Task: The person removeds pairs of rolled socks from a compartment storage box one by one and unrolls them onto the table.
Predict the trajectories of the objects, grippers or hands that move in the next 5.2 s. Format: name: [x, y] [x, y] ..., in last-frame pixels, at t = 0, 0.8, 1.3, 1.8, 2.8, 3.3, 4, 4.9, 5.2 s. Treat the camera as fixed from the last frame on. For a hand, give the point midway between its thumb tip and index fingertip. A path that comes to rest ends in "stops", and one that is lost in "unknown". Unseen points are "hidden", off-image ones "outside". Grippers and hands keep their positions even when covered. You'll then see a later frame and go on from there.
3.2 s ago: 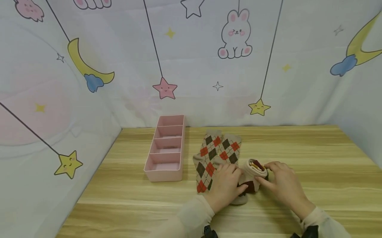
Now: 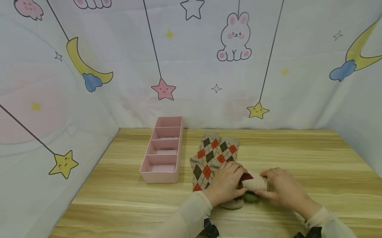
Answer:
cream striped sock with maroon cuff and green toe: [254, 183] [251, 187] [249, 183] [251, 181] [249, 177] stops
left hand: [243, 178] [243, 178] [234, 180] [236, 191] [238, 195] stops
right hand: [253, 182] [249, 186] [249, 183] [250, 177] [249, 169] [249, 170] [248, 168] [249, 160] [249, 157]

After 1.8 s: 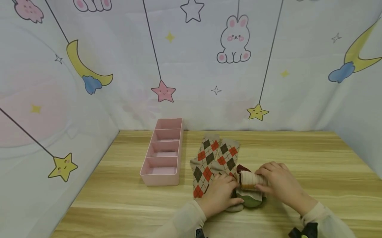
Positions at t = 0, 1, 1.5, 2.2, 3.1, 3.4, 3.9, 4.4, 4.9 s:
cream striped sock with maroon cuff and green toe: [251, 183] [250, 179] [250, 179] [250, 178] stops
right hand: [251, 178] [250, 171] [249, 172] [248, 170] [249, 161] [249, 159] stops

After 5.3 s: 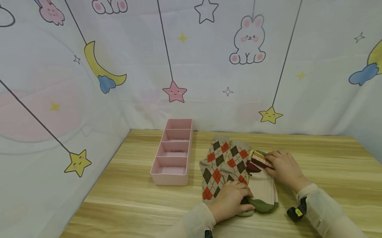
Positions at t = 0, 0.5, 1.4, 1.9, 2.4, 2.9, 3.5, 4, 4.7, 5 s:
right hand: [260, 161] [262, 158] [263, 152] [263, 149] [264, 149] [264, 152] [265, 149] [266, 143] [266, 140] [266, 139]

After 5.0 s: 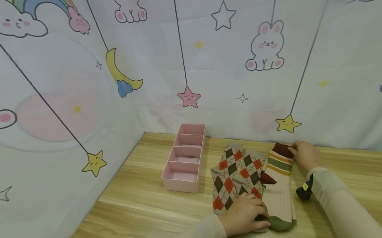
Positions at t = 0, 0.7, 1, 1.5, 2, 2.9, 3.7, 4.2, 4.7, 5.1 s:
cream striped sock with maroon cuff and green toe: [278, 185] [278, 185] [277, 186] [277, 185] [277, 185] [278, 183] [284, 180] [293, 184] [301, 188] [305, 190]
left hand: [265, 219] [265, 219] [265, 217] [264, 217] [264, 217] [263, 214] [274, 213] [286, 221] [297, 227] [301, 229]
right hand: [283, 149] [283, 148] [284, 147] [284, 146] [282, 151] [281, 148] [291, 143] [300, 147] [305, 150] [307, 153]

